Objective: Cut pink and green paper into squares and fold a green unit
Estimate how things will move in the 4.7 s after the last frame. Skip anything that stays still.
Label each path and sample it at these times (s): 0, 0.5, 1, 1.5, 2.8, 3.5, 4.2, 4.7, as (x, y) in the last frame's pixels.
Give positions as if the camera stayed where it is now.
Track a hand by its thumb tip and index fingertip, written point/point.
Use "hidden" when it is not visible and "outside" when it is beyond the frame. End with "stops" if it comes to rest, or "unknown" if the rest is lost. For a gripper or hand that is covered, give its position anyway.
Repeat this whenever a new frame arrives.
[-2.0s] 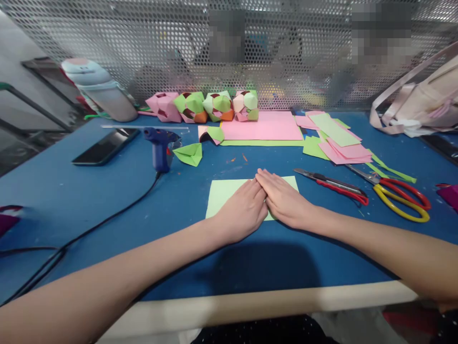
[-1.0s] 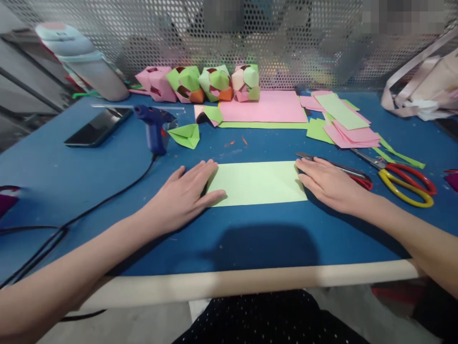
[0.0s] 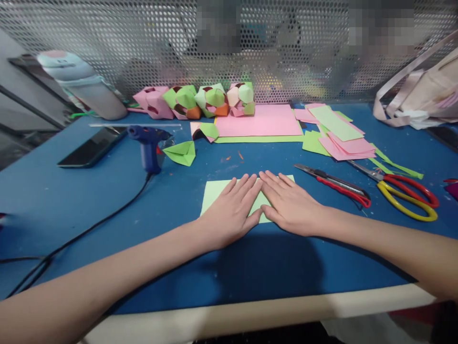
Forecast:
light green paper sheet: (256, 200) (259, 200) (259, 209) (255, 222) (262, 242) (259, 247) (249, 189) (250, 182)
left hand: (262, 210)/(263, 185) (243, 186)/(248, 173) (248, 182)/(249, 186) (251, 199)/(256, 190) (253, 202)/(254, 201) (254, 197)/(255, 200) (231, 164)/(227, 171) (194, 200)/(209, 200)
right hand: (261, 207)/(258, 182) (275, 188)/(271, 178) (267, 184)/(267, 181) (265, 204)/(267, 195) (271, 216)/(269, 213) (263, 208)/(266, 216) (285, 168)/(286, 177) (307, 187)/(297, 191)

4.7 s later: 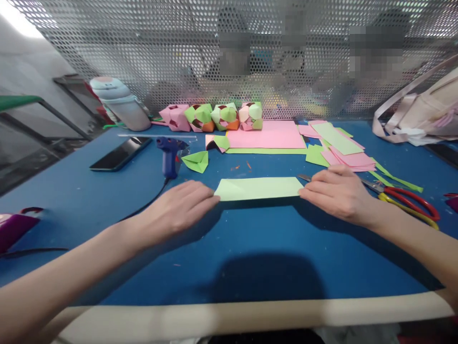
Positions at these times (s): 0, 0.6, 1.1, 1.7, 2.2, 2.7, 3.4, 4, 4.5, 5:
red and black utility knife: (306, 179) hidden hidden hidden hidden hidden (332, 193) (332, 198) stops
left hand: (208, 203)/(220, 204) (232, 209)/(235, 200) (264, 211)/(264, 177) (266, 212)/(262, 178) (266, 212)/(265, 172) (265, 208)/(263, 170) (268, 201)/(263, 166) (265, 192)/(265, 162) (258, 204)/(274, 199) (258, 204)/(274, 199)
right hand: (309, 195)/(301, 199) (302, 197)/(293, 192) (296, 208)/(283, 179) (291, 201)/(281, 172) (297, 202)/(280, 177) unknown

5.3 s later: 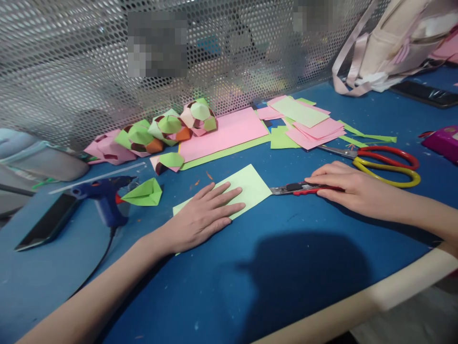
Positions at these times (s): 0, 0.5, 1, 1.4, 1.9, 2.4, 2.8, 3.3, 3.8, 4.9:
red and black utility knife: (305, 188) (305, 193) (305, 194) (302, 194) (302, 197) (299, 201) (298, 206) (290, 210) (284, 213) (270, 220)
right hand: (321, 192)/(304, 185) (320, 198)/(303, 188) (319, 199)/(302, 189) (319, 198)/(301, 189) (319, 204)/(300, 193) (319, 211)/(300, 198) (315, 215)/(296, 202) (307, 219)/(290, 207) (300, 221)/(283, 209) (289, 229)/(270, 216)

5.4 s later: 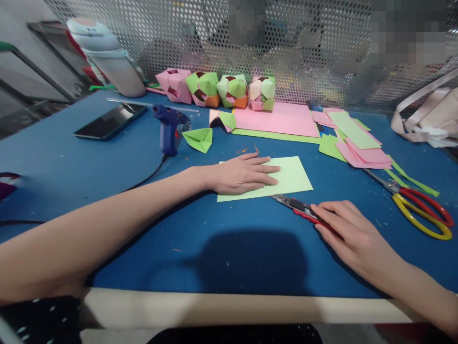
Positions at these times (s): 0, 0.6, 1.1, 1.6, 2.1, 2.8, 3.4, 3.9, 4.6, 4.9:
red and black utility knife: (306, 211) (301, 212) (298, 214) (289, 214) (288, 214) (281, 215) (275, 216) (266, 215) (251, 225) (279, 229)
right hand: (323, 227)/(310, 209) (320, 227)/(305, 210) (315, 229)/(300, 212) (307, 231)/(293, 212) (306, 232)/(290, 214) (299, 233)/(283, 215) (292, 233)/(276, 216) (283, 233)/(266, 216) (272, 240)/(252, 225) (307, 211)/(290, 199)

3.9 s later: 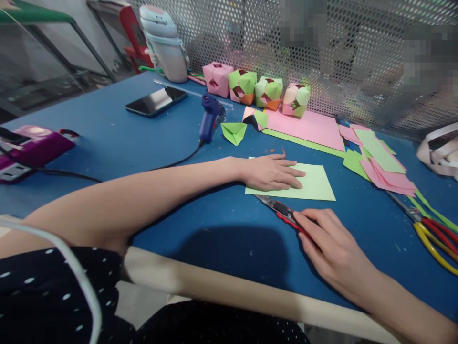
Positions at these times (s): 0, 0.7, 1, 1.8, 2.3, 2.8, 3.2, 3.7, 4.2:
light green paper sheet: (294, 180) (295, 180) (295, 181) (297, 183) (301, 165) (309, 160) (319, 158) (319, 142) (305, 134)
red and black utility knife: (289, 216) (274, 222) (301, 231) stops
left hand: (289, 190)/(302, 191) (289, 190)/(302, 190) (289, 189)/(301, 189) (291, 208)/(299, 181) (286, 176)/(288, 166) (284, 169)/(286, 158) (291, 156)/(307, 125) (290, 117)/(304, 117) (299, 135)/(303, 128)
right hand: (306, 236)/(293, 216) (296, 240)/(279, 222) (333, 219)/(317, 205) (321, 175)/(319, 165) (333, 166)/(330, 166) (353, 158)/(346, 157) (356, 166)/(350, 162) (347, 176)/(337, 160) (340, 168)/(327, 160)

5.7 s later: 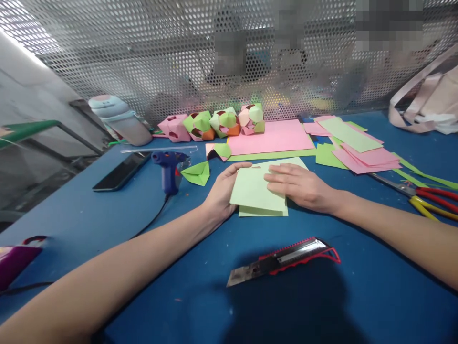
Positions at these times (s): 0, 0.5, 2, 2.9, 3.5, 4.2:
light green paper sheet: (258, 188) (261, 191) (268, 163) (265, 161) stops
left hand: (252, 171)/(250, 166) (254, 184)/(251, 162) (252, 170)/(252, 180) (246, 168)/(247, 176) (246, 167)/(247, 177) (241, 167)/(250, 173)
right hand: (285, 189)/(269, 193) (284, 196)/(272, 197) (280, 175)/(282, 173) (277, 179)/(281, 189) (277, 181)/(284, 190) (277, 178)/(286, 187)

